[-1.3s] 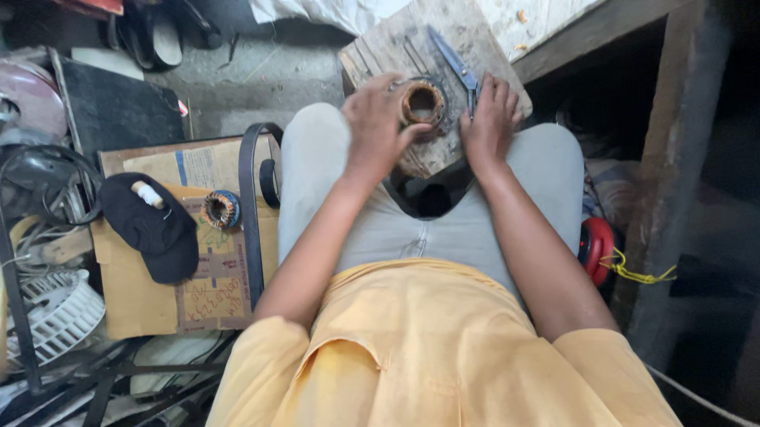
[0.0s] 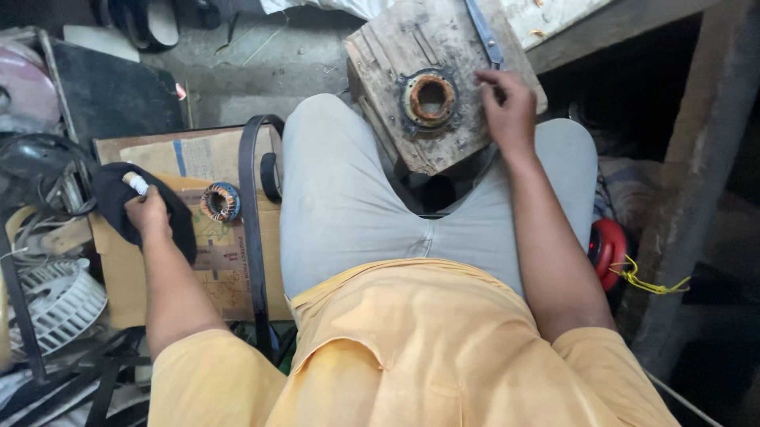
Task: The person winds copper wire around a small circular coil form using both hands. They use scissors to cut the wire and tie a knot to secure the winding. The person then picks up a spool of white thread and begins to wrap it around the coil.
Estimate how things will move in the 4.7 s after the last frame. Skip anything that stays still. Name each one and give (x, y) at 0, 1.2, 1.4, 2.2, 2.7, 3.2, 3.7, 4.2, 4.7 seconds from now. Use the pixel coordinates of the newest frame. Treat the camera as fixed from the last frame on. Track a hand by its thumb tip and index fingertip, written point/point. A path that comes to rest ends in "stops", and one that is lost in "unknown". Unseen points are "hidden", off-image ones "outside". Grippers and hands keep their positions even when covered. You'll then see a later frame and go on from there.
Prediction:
spool of white thread: (137, 184) (450, 138) (464, 119) (485, 120) (534, 108) (516, 117) (517, 112) (530, 110) (523, 115)
left hand: (154, 178)/(156, 191) (426, 127)/(441, 133) (429, 128)/(438, 119) (385, 98)/(394, 101) (189, 99)/(196, 111) (80, 132)/(72, 120) (441, 143)/(450, 142) (114, 156)/(117, 153) (76, 164)/(60, 141)
right hand: (485, 86)/(480, 70) (444, 152)/(451, 110) (460, 133)/(464, 108) (495, 102)/(487, 106) (562, 87)/(542, 101) (540, 89)/(533, 99) (540, 87)/(528, 96) (555, 88)/(544, 101) (552, 93)/(542, 104)

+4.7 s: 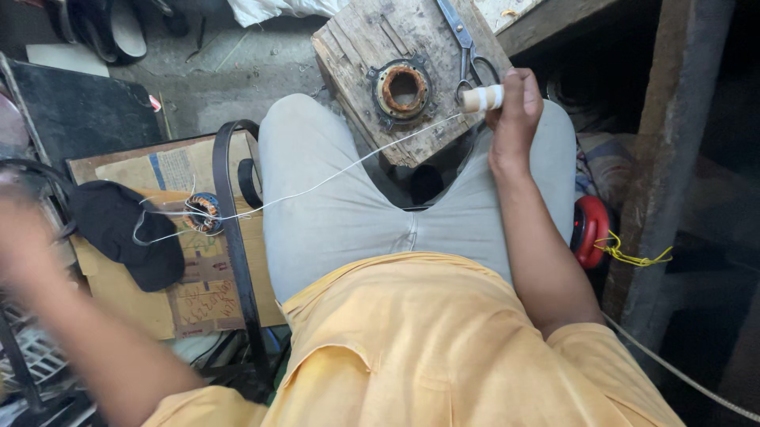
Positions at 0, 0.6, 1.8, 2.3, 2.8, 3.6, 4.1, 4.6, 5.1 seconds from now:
spool of white thread: (483, 98) (476, 103) (477, 97) (460, 107) (456, 115) (453, 90) (441, 92) (445, 71) (430, 104)
left hand: (28, 187)/(8, 164) (428, 119)/(428, 121) (417, 133)/(407, 100) (452, 128)/(439, 108) (433, 123)/(430, 120) (427, 121)/(427, 131) (418, 119)/(416, 125) (421, 116)/(420, 118) (426, 117)/(420, 120)
right hand: (514, 73)/(506, 85) (504, 72)/(488, 88) (503, 69)/(489, 86) (486, 74)/(473, 93) (456, 91)/(465, 94) (468, 88)/(460, 96) (460, 93)/(455, 101) (468, 85)/(460, 91) (447, 90)/(457, 99)

